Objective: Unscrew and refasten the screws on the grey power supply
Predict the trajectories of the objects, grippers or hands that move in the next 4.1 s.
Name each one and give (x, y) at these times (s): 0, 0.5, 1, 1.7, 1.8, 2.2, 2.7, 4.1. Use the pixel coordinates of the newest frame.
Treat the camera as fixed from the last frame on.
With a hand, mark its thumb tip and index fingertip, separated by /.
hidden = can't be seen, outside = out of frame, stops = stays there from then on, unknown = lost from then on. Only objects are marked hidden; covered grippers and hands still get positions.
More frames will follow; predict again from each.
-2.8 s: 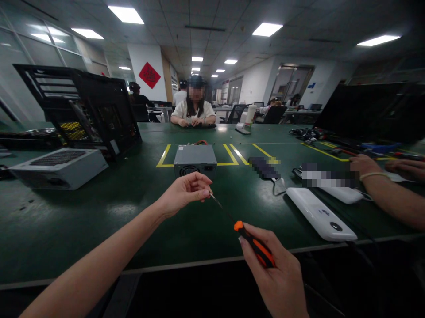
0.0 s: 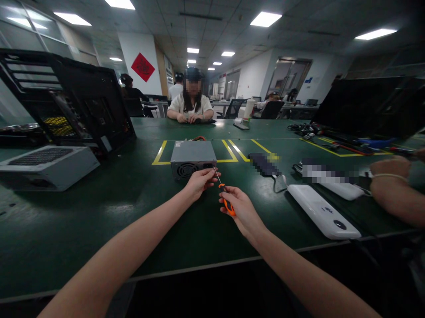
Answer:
orange and black screwdriver: (224, 194) (229, 184) (222, 178) (222, 183) stops
left hand: (216, 172)/(218, 170) (195, 167)/(198, 164) (194, 172)/(200, 158) (191, 175)/(198, 161) (191, 175)/(197, 161) stops
right hand: (222, 191)/(223, 189) (231, 188)/(234, 180) (224, 187)/(216, 182) (225, 194)/(218, 192) (223, 195)/(218, 195) (224, 194)/(220, 192) (224, 195)/(219, 194) (219, 198)/(223, 197)

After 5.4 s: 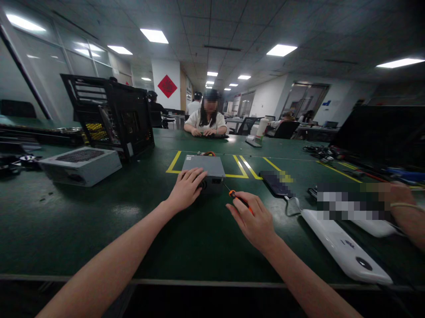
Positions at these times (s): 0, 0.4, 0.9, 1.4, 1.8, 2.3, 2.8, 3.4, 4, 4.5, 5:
orange and black screwdriver: (235, 197) (232, 197) (232, 199) (230, 199) (230, 200) (230, 201) (229, 200) (228, 204) stops
right hand: (235, 207)/(231, 203) (236, 208)/(230, 204) (232, 208)/(232, 206) (231, 211)/(229, 210) (230, 214)/(227, 213) (228, 212)/(228, 213) (230, 209)/(227, 208) (228, 212)/(225, 208) (228, 210)/(228, 209) (229, 212)/(228, 212) (226, 213)/(227, 212)

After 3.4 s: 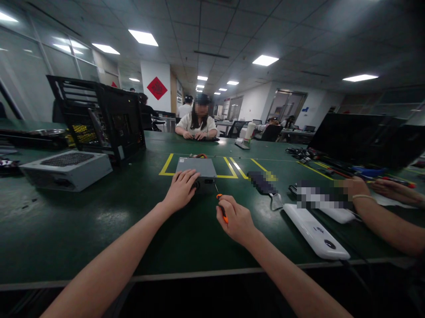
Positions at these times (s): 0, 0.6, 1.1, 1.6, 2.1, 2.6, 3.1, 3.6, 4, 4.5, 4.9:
orange and black screwdriver: (220, 201) (223, 201) (222, 201) (222, 201) (224, 201) (222, 196) (222, 195) (226, 195) (225, 192) (223, 196) (225, 199)
left hand: (193, 187)/(201, 175) (194, 187)/(201, 175) (195, 187)/(201, 175) (195, 187)/(201, 175) (195, 187)/(202, 175) (196, 188)/(201, 175) (197, 187)/(202, 175) (200, 188)/(203, 174) (203, 187)/(204, 174) (204, 187)/(206, 175) (198, 186)/(200, 174)
right hand: (220, 208)/(218, 204) (221, 206)/(220, 205) (221, 208)/(220, 208) (218, 208)/(219, 208) (222, 204)/(227, 202) (222, 207)/(219, 205) (224, 207)/(219, 203) (224, 205)/(221, 202) (227, 205)/(221, 200) (223, 209)/(220, 206) (223, 208)/(224, 208)

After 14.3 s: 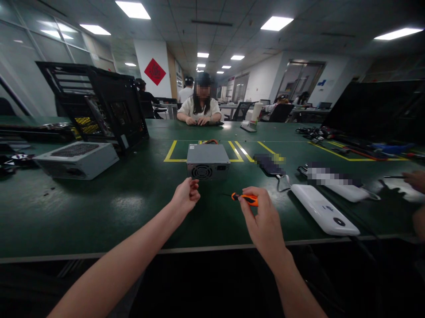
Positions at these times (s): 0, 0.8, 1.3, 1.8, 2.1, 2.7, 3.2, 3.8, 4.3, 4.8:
orange and black screwdriver: (241, 198) (236, 228) (230, 228) (223, 224) (227, 217) (233, 214) (228, 214) (229, 213) (226, 211) (238, 199)
tiny metal screw: hidden hidden hidden hidden (204, 184) (213, 186) (208, 182) (203, 178) (209, 181) (224, 173)
left hand: (192, 179)/(196, 180) (198, 192)/(195, 177) (198, 197)/(195, 180) (199, 191)/(195, 176) (207, 181)/(205, 170) (207, 178)/(209, 176) (205, 177)/(207, 176) (202, 176)/(206, 175) (206, 175)/(208, 175) (223, 173)/(225, 174)
right hand: (243, 199)/(244, 192) (241, 242)/(247, 233) (233, 240)/(238, 232) (226, 236)/(222, 223) (228, 225)/(226, 215) (233, 222)/(232, 211) (230, 222)/(228, 212) (231, 222)/(231, 212) (225, 214)/(227, 209) (237, 200)/(238, 196)

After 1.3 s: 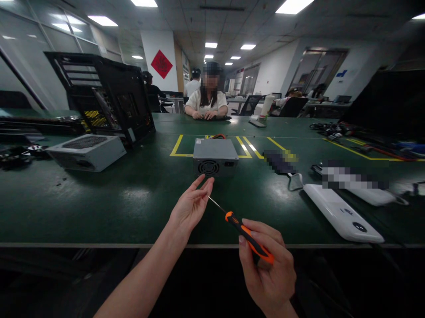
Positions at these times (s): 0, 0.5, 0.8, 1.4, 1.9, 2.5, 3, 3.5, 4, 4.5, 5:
orange and black screwdriver: (241, 229) (233, 224) (238, 217) (243, 213) (238, 213) (239, 212) (235, 210) (247, 197) (245, 197) (247, 190) (247, 190)
tiny metal screw: hidden hidden (212, 180) (222, 182) (216, 178) (212, 174) (218, 178) (233, 170) (232, 171) (236, 167) (236, 166)
left hand: (205, 193)/(202, 175) (207, 188)/(203, 171) (215, 177)/(213, 166) (215, 174)/(218, 172) (213, 173)/(215, 172) (210, 172)/(214, 171) (214, 171)/(217, 171) (231, 169)/(233, 170) (236, 176)/(238, 177) stops
right hand: (243, 242)/(251, 235) (236, 236)/(233, 223) (238, 225)/(236, 215) (243, 221)/(243, 211) (240, 221)/(238, 211) (242, 222)/(242, 211) (234, 213)/(236, 207) (247, 199)/(248, 194) (246, 199)/(246, 194) (248, 194)/(248, 190) (248, 193)/(248, 189)

